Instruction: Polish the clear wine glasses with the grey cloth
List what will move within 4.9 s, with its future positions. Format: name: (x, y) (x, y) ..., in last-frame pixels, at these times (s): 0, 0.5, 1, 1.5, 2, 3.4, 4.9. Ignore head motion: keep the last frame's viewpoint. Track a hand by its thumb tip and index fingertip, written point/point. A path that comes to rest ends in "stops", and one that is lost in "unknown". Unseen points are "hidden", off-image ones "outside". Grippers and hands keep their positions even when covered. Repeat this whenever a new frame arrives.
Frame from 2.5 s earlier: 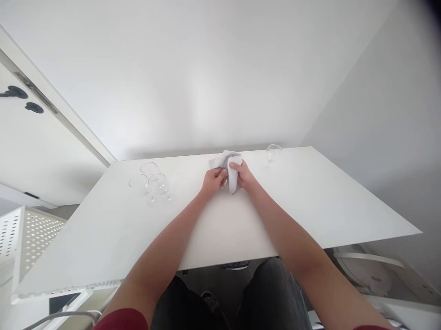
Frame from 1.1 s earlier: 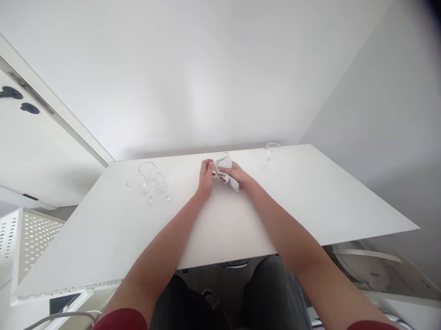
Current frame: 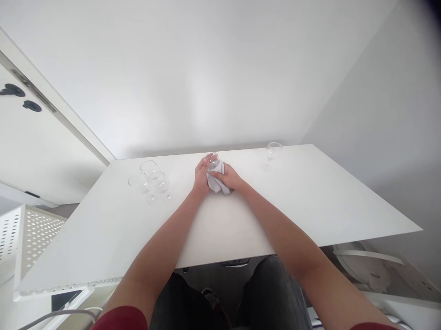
grey cloth: (217, 179) (225, 175) (226, 172) (226, 173) (240, 166) (222, 169) (220, 188)
left hand: (208, 159)/(214, 155) (206, 157)/(217, 156) (215, 162)/(214, 155) (221, 168)/(211, 154) (219, 165)/(207, 155) (220, 166)/(210, 154) (219, 164)/(201, 151)
right hand: (212, 173)/(212, 167) (221, 167)/(220, 171) (225, 158)/(226, 162) (220, 170)/(221, 168) (244, 157)/(245, 159) (220, 170)/(213, 162) (215, 182)/(213, 178)

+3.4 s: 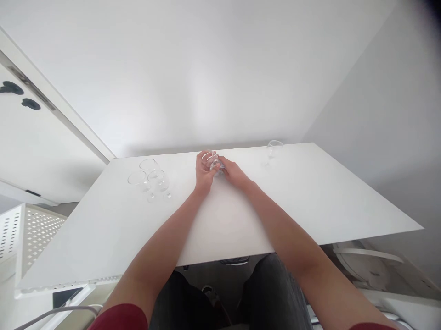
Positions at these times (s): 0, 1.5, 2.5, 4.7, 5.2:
grey cloth: (222, 167) (220, 186) (241, 184) (209, 179) (219, 175)
clear wine glass: (212, 162) (217, 159) (263, 155) (267, 153) (267, 153)
clear wine glass: (160, 182) (160, 182) (160, 182) hidden (205, 158)
left hand: (220, 164)/(209, 152) (219, 162)/(201, 149) (219, 161)/(211, 160) unknown
right hand: (220, 168)/(213, 160) (215, 180)/(213, 176) (242, 173)/(248, 170) (203, 161)/(206, 163) (223, 154)/(221, 155)

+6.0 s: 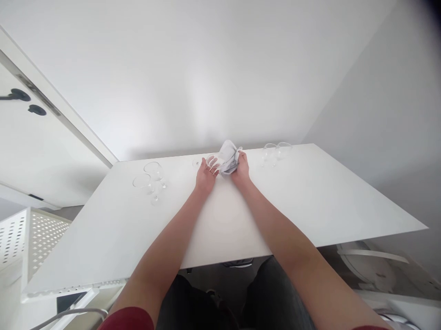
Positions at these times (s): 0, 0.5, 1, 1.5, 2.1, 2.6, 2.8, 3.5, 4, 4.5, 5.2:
grey cloth: (229, 158) (220, 160) (215, 159) (216, 158) (220, 165) (226, 160) (227, 163) (224, 165) (218, 165) (220, 165) (223, 163)
left hand: (203, 157)/(212, 157) (204, 157)/(212, 157) (199, 157)/(207, 156) (199, 157)/(207, 156) (199, 157)/(208, 158) (198, 157)/(204, 156) (203, 158)/(206, 157) (209, 159)/(213, 158) (211, 159)/(210, 156) (215, 161)/(212, 156) (216, 162)/(214, 157)
right hand: (238, 152)/(240, 156) (229, 155)/(225, 154) (225, 161)/(224, 157) (227, 158)/(226, 154) (226, 164)/(222, 157) (234, 153)/(232, 155) (232, 154)/(233, 153) (226, 169)/(222, 148) (221, 173)/(215, 155) (224, 172)/(218, 152) (226, 170)/(222, 152)

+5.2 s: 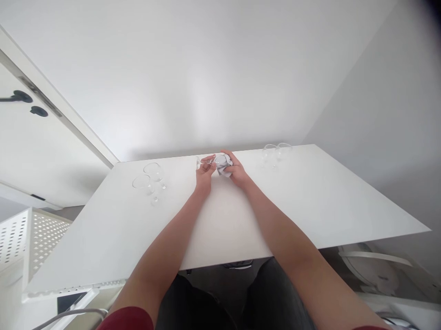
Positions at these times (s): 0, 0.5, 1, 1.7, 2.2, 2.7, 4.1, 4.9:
grey cloth: (223, 164) (224, 164) (232, 161) (235, 156) (225, 159) (230, 164) (226, 161) (225, 160)
clear wine glass: (214, 162) (214, 164) (221, 164) (220, 160) (224, 166) (232, 170) (227, 168) (225, 166)
left hand: (216, 163)/(214, 158) (215, 163)/(213, 160) (222, 167)/(218, 162) (221, 165)/(221, 162) (228, 168)/(227, 174) (231, 172)/(230, 179) (228, 168)/(227, 177) (226, 168)/(225, 174)
right hand: (226, 171)/(222, 152) (226, 169)/(222, 155) (235, 165)/(234, 153) (239, 158)/(240, 156) (229, 160)/(226, 158) (236, 159)/(228, 162) (230, 157)/(225, 162) (226, 158)/(226, 159)

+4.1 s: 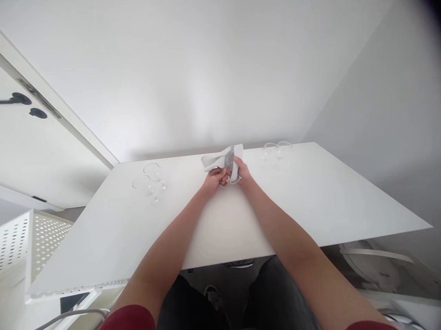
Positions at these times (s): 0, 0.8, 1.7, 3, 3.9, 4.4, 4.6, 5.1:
grey cloth: (226, 160) (225, 160) (220, 159) (221, 170) (218, 166) (225, 163) (228, 163) (227, 167)
clear wine glass: (227, 167) (226, 165) (223, 165) (212, 164) (210, 162) (212, 162) (212, 163) (215, 165)
left hand: (228, 168)/(228, 176) (226, 167)/(225, 174) (227, 167)/(227, 175) (210, 160)/(211, 157) (211, 161)/(208, 154) (209, 160)/(214, 154) (209, 159)/(208, 154) (222, 166)/(213, 156)
right hand: (230, 156)/(225, 161) (226, 157)/(226, 158) (225, 159)/(225, 167) (218, 163)/(220, 165) (213, 170)/(214, 164) unknown

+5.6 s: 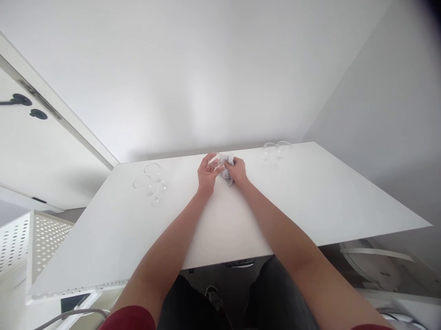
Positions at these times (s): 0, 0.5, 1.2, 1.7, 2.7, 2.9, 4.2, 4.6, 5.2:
grey cloth: (227, 168) (215, 176) (277, 186) (279, 183) (265, 185) (264, 186) (225, 216) (217, 211) (213, 210)
clear wine glass: (216, 165) (208, 163) (285, 160) stops
left hand: (223, 166)/(214, 155) (214, 162)/(204, 153) (213, 161)/(216, 161) (211, 161)/(218, 165) (220, 167)/(225, 177) (227, 174)/(228, 185) (200, 204)/(207, 205) (201, 212)/(196, 199) (189, 213)/(190, 205)
right hand: (224, 162)/(226, 163) (221, 182)/(208, 178) (281, 193)/(274, 183) (287, 191)/(278, 179) (266, 190)/(264, 178) (265, 191)/(262, 182) (242, 195)/(235, 195) (242, 196)/(235, 199) (233, 211)/(235, 196)

